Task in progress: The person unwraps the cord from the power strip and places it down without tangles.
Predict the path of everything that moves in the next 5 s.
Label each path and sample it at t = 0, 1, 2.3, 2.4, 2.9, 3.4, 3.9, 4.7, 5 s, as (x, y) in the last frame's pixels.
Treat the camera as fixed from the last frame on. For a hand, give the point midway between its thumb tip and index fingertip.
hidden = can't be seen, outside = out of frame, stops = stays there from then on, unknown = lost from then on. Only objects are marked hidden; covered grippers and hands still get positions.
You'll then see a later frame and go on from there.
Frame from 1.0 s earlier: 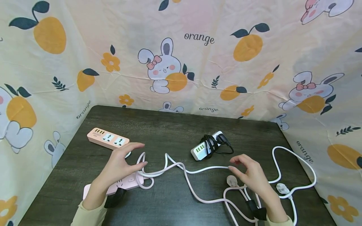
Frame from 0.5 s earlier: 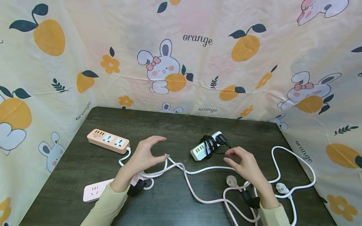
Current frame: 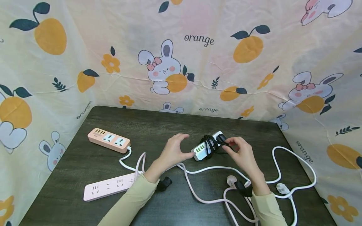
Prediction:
white power strip with black cord: (208, 146) (209, 146) (206, 140) (203, 139) (187, 140) (179, 141) (181, 141) (184, 142) (185, 140)
left hand: (191, 145) (202, 154) (199, 144) (195, 144) (176, 144) (167, 146) (169, 147) (171, 147) (173, 146)
right hand: (225, 145) (223, 139) (230, 133) (229, 131) (212, 127) (197, 129) (195, 134) (198, 134) (201, 135)

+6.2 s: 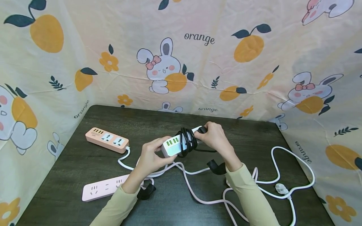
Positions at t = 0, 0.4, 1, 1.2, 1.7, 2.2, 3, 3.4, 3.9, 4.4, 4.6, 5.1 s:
white power strip with black cord: (184, 142) (179, 135) (179, 136) (179, 136) (170, 128) (177, 134) (183, 138) (183, 142) (177, 137) (165, 128) (162, 125) (162, 125)
left hand: (173, 147) (166, 142) (162, 141) (163, 141) (155, 135) (160, 140) (163, 143) (165, 145) (161, 142) (149, 135) (145, 132) (145, 132)
right hand: (200, 134) (203, 127) (221, 123) (232, 116) (234, 134) (229, 119) (232, 98) (232, 90) (305, 85) (354, 122) (330, 131) (295, 151)

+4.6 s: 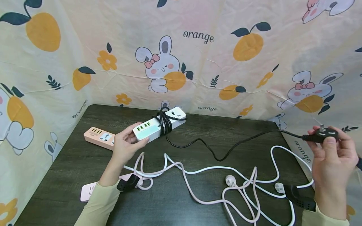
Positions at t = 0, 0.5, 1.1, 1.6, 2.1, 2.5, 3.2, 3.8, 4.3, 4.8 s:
white power strip with black cord: (161, 125) (161, 124) (161, 124) (162, 124) (162, 124) (162, 124) (161, 125) (162, 126) (167, 132) (166, 129)
left hand: (144, 132) (144, 131) (143, 131) (145, 131) (145, 131) (144, 131) (144, 132) (144, 133) (148, 139) (148, 136)
right hand: (330, 130) (295, 150) (287, 169) (282, 178) (279, 183) (253, 162) (192, 146) (179, 148) (206, 124) (206, 147)

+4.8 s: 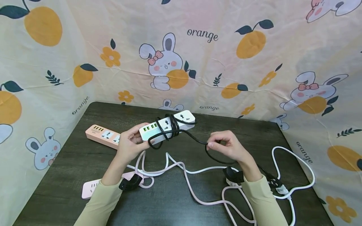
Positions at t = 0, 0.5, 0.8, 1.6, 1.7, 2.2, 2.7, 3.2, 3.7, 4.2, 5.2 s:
white power strip with black cord: (168, 127) (167, 128) (168, 130) (157, 118) (157, 118) (158, 119) (159, 120) (160, 120) (161, 121) stops
left hand: (149, 133) (148, 133) (149, 135) (139, 126) (138, 126) (139, 126) (140, 127) (142, 127) stops
right hand: (208, 146) (207, 131) (233, 110) (254, 140) (250, 145) (238, 161) (232, 163) (214, 155) (175, 145) (169, 146) (203, 115)

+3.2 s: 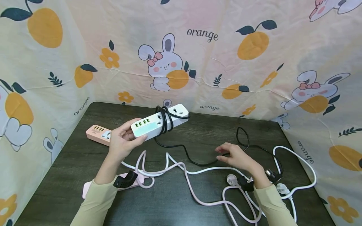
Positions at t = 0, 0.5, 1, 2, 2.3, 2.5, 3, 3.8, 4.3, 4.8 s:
right hand: (215, 155) (175, 146) (170, 148) (203, 116) (207, 120) (203, 133) (195, 143) (242, 101) (264, 127) (270, 145)

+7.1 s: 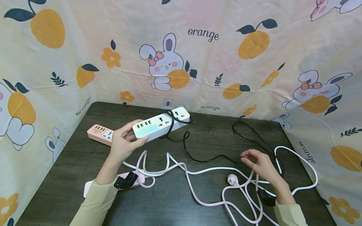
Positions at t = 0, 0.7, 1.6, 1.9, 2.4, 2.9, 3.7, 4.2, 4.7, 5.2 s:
right hand: (242, 159) (226, 149) (209, 143) (204, 140) (193, 137) (189, 135) (192, 135) (209, 125) (210, 147) (201, 143)

